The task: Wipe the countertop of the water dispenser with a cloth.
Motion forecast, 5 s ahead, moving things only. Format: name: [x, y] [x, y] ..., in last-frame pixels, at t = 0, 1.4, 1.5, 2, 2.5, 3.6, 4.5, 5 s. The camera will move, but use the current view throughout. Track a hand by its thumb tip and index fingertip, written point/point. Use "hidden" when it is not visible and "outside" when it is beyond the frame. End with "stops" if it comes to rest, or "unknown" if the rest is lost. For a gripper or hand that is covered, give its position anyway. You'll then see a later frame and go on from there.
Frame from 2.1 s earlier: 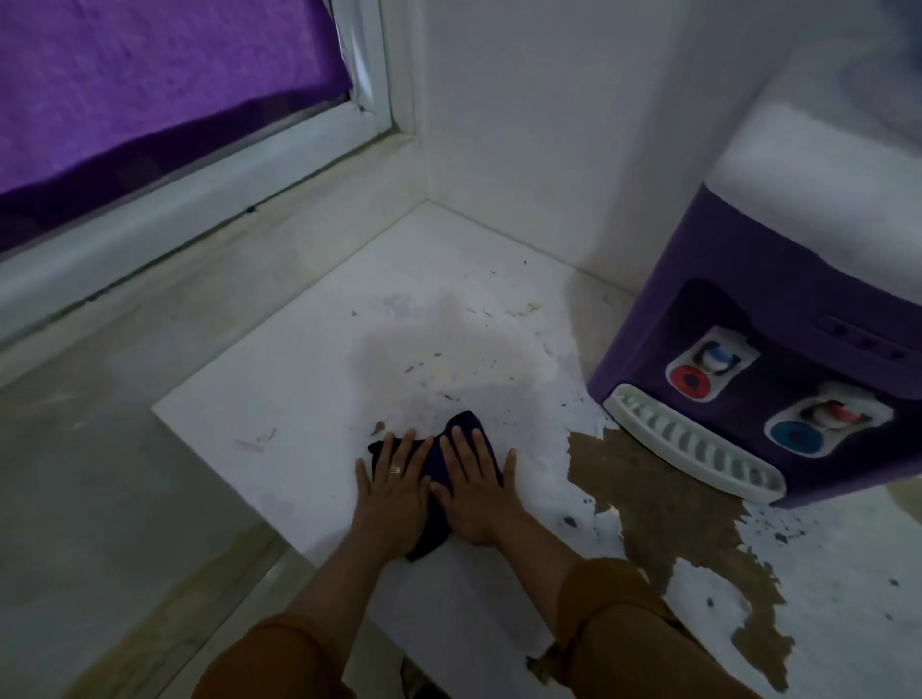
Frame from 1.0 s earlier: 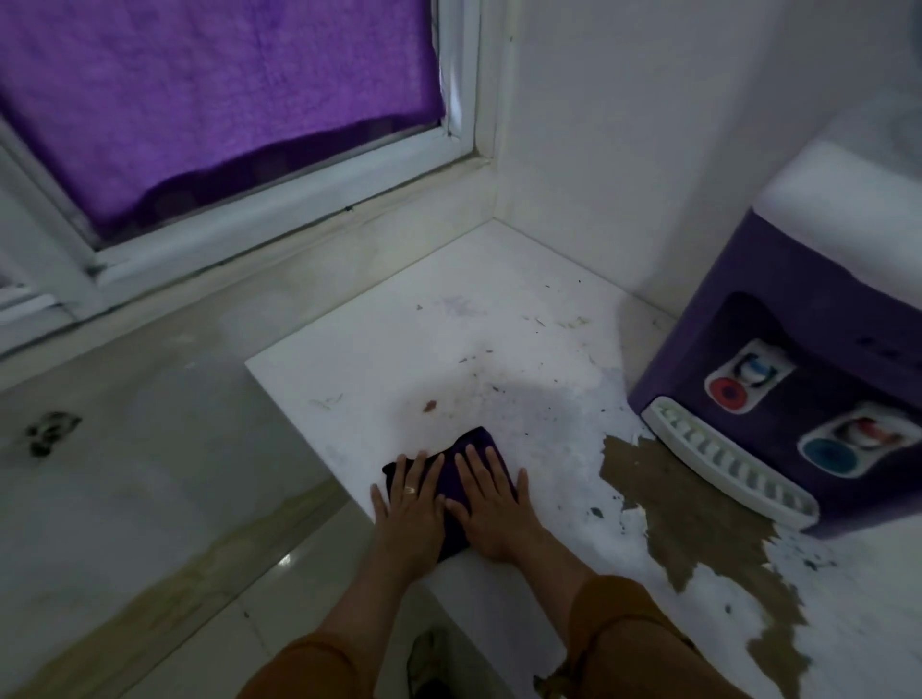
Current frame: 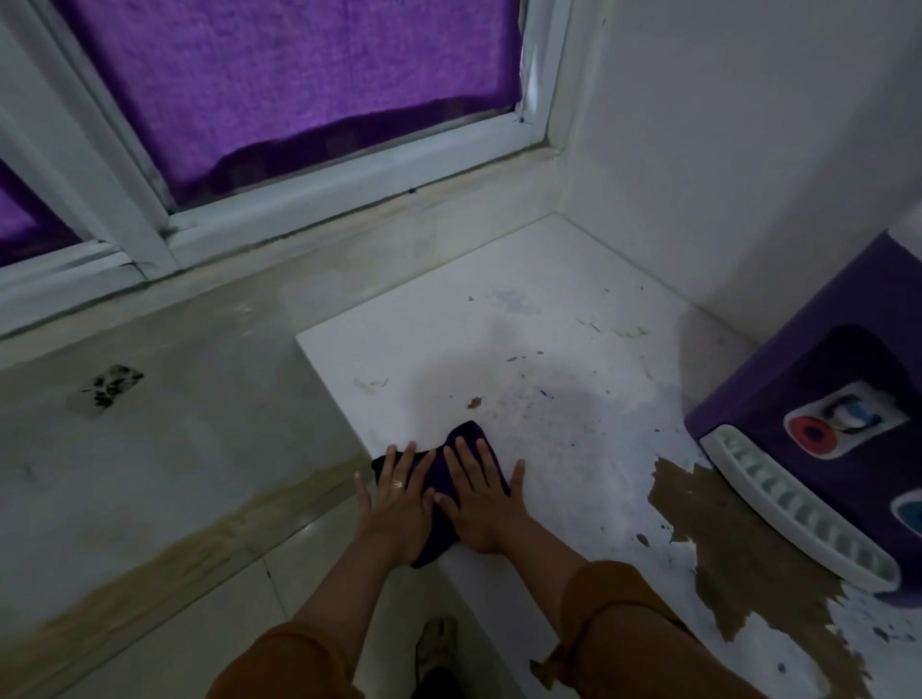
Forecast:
purple cloth: [438, 483] [558, 603] [584, 624] [592, 556] [603, 464] [680, 656] [746, 651] [756, 648]
left hand: [428, 482]/[426, 444] [547, 593]/[542, 536] [581, 611]/[567, 553] [581, 544]/[580, 498] [596, 457]/[603, 423] [687, 655]/[682, 590] [766, 657]/[761, 597] [750, 641]/[764, 592]
right hand: [439, 493]/[447, 438] [581, 654]/[581, 556] [613, 682]/[614, 581] [625, 591]/[613, 514] [625, 472]/[638, 443] [717, 672]/[700, 654] [771, 670]/[756, 653] [778, 676]/[785, 616]

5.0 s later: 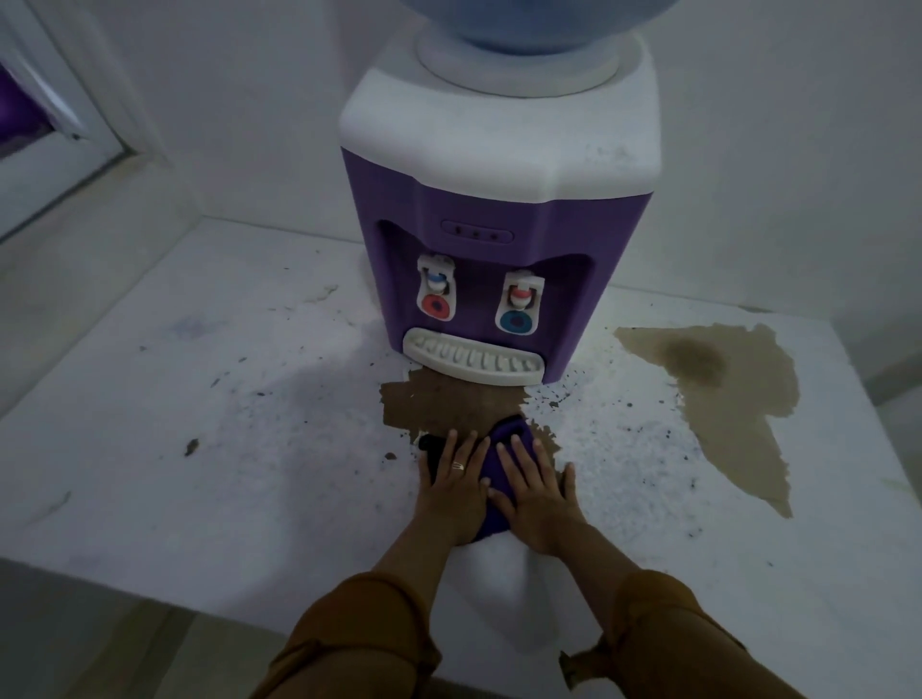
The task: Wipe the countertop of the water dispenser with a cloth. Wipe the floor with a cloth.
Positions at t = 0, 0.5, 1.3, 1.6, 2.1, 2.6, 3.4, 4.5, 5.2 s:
purple cloth: [487, 473] [489, 538] outside outside outside outside outside outside outside
left hand: [484, 471]/[483, 430] [484, 555]/[465, 512] outside outside outside outside outside outside outside
right hand: [484, 485]/[500, 437] [505, 571]/[488, 498] outside outside outside outside outside outside outside

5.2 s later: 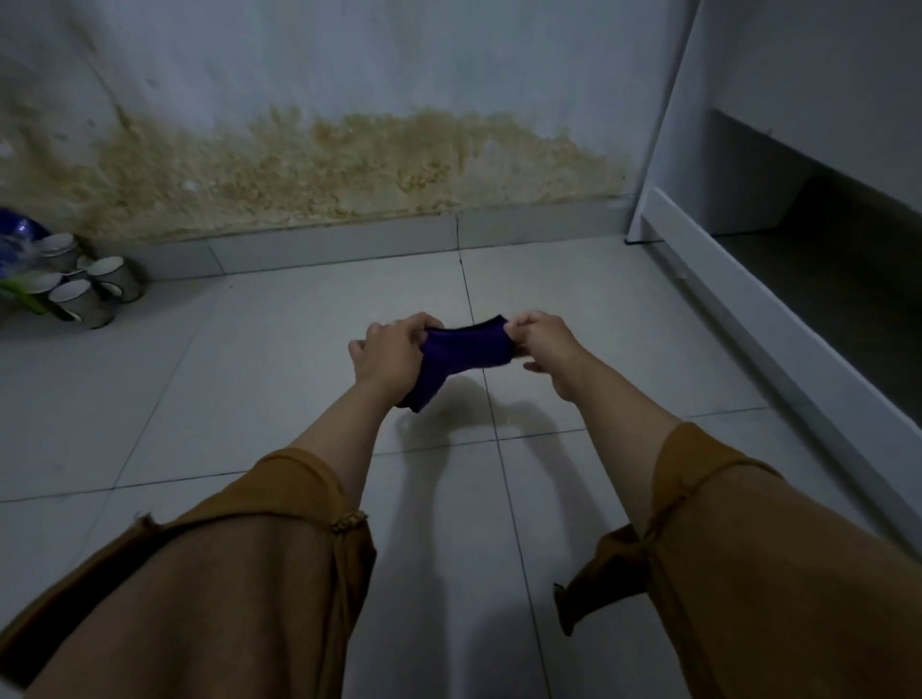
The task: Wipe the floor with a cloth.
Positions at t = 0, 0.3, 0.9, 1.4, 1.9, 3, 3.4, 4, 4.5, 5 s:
purple cloth: [455, 355] [466, 421] [459, 441] [488, 365] [511, 391] [670, 433] [636, 420] [420, 491] [456, 576] [464, 620]
left hand: [404, 328]/[444, 326] [427, 379]/[435, 368] [453, 440]/[442, 416] [484, 373]/[472, 353] [509, 402]/[493, 378] [666, 443]/[655, 412] [631, 432]/[623, 402] [420, 511]/[401, 479] [448, 593]/[431, 576] [456, 641]/[439, 591]
right hand: [512, 332]/[507, 331] [515, 378]/[503, 379] [466, 437]/[468, 410] [493, 371]/[498, 347] [518, 395]/[518, 372] [672, 443]/[685, 414] [638, 429]/[646, 396] [426, 502]/[419, 461] [464, 588]/[467, 548] [472, 634]/[474, 576]

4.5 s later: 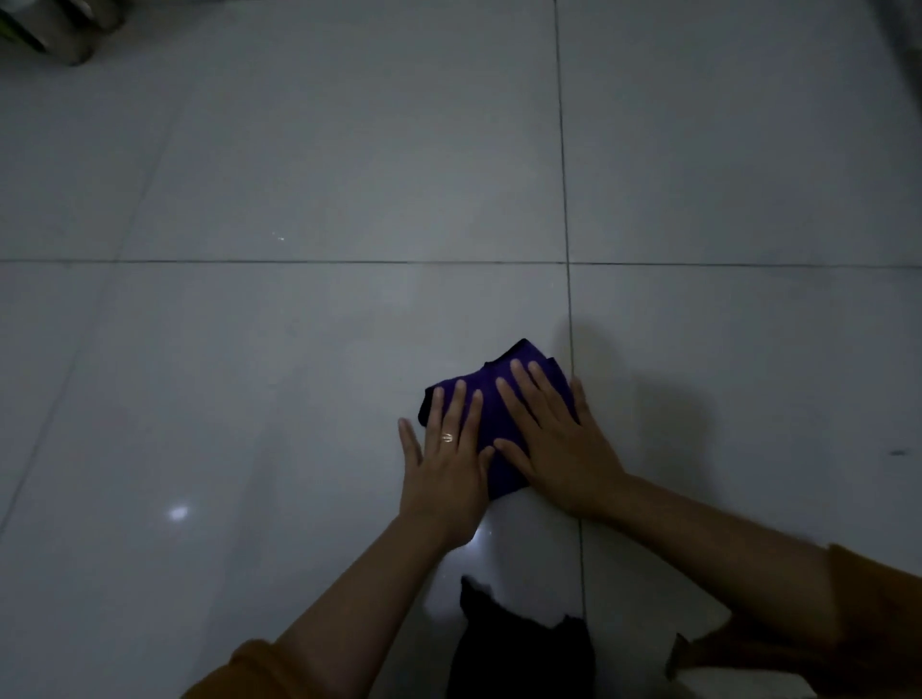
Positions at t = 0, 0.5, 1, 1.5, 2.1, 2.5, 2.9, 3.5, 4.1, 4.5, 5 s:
purple cloth: [493, 412] [496, 459] [511, 261] [467, 215] [357, 472] [350, 543] [281, 475] [215, 327] [202, 298] [228, 223] [240, 157]
left hand: [481, 429]/[463, 407] [484, 477]/[470, 424] [505, 273]/[497, 235] [462, 227]/[449, 193] [347, 497]/[330, 457] [351, 563]/[312, 526] [295, 498]/[266, 461] [217, 344]/[211, 312] [212, 324]/[198, 287] [221, 234]/[215, 210] [234, 165]/[226, 143]
right hand: [501, 427]/[509, 384] [503, 475]/[514, 416] [514, 272]/[525, 228] [470, 228]/[479, 188] [360, 487]/[370, 428] [360, 557]/[342, 490] [260, 500]/[280, 430] [170, 332]/[224, 298] [161, 290]/[223, 265] [216, 230]/[235, 202] [236, 165]/[250, 136]

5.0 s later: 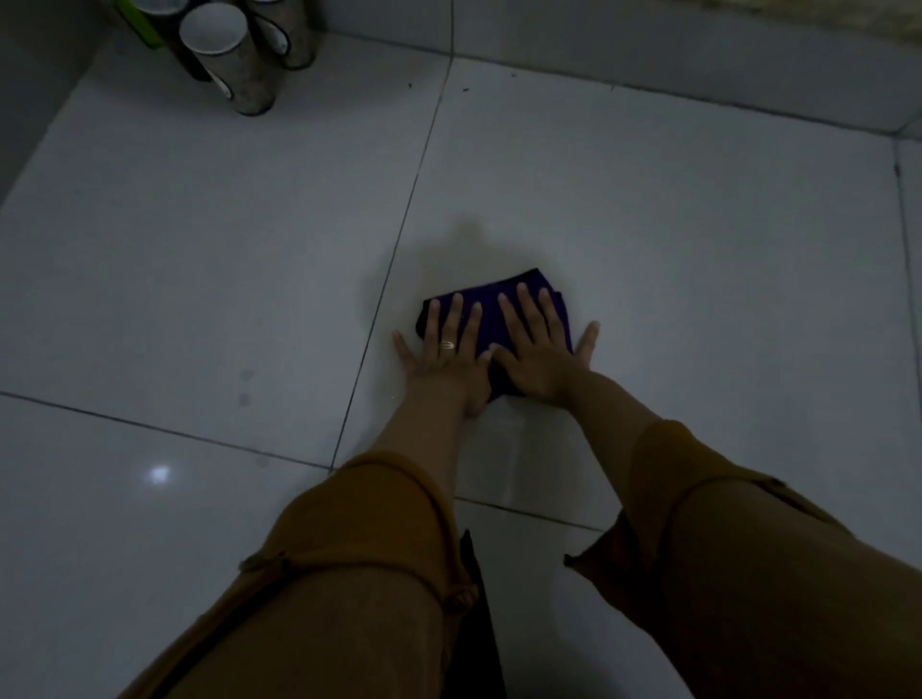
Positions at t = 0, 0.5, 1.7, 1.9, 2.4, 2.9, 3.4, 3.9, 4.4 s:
purple cloth: [491, 327] [599, 571] [369, 302] [353, 340] [325, 469] [248, 304] [211, 231] [251, 301] [329, 523]
left hand: [490, 347]/[472, 300] [588, 595]/[583, 521] [362, 320]/[348, 279] [346, 358]/[331, 317] [325, 486]/[305, 437] [240, 317]/[221, 282] [205, 242]/[186, 212] [245, 317]/[227, 284] [321, 539]/[293, 488]
right hand: [489, 341]/[500, 293] [589, 590]/[613, 516] [364, 317]/[377, 267] [351, 356]/[361, 304] [307, 506]/[344, 420] [239, 317]/[249, 269] [207, 237]/[212, 197] [253, 312]/[253, 264] [322, 532]/[347, 463]

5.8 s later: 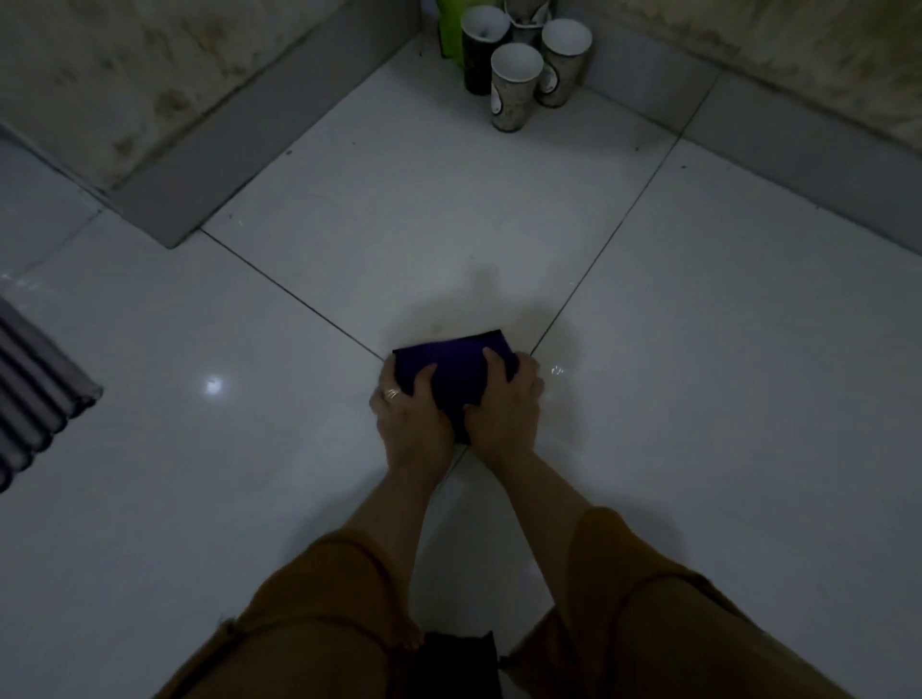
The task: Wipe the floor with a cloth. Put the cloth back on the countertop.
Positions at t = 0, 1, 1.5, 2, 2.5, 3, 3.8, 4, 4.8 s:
purple cloth: [455, 379] [553, 414] hidden hidden hidden hidden hidden hidden hidden
left hand: [435, 398]/[421, 353] [472, 377]/[441, 303] unknown
right hand: [472, 398]/[491, 344] [645, 385]/[686, 387] unknown

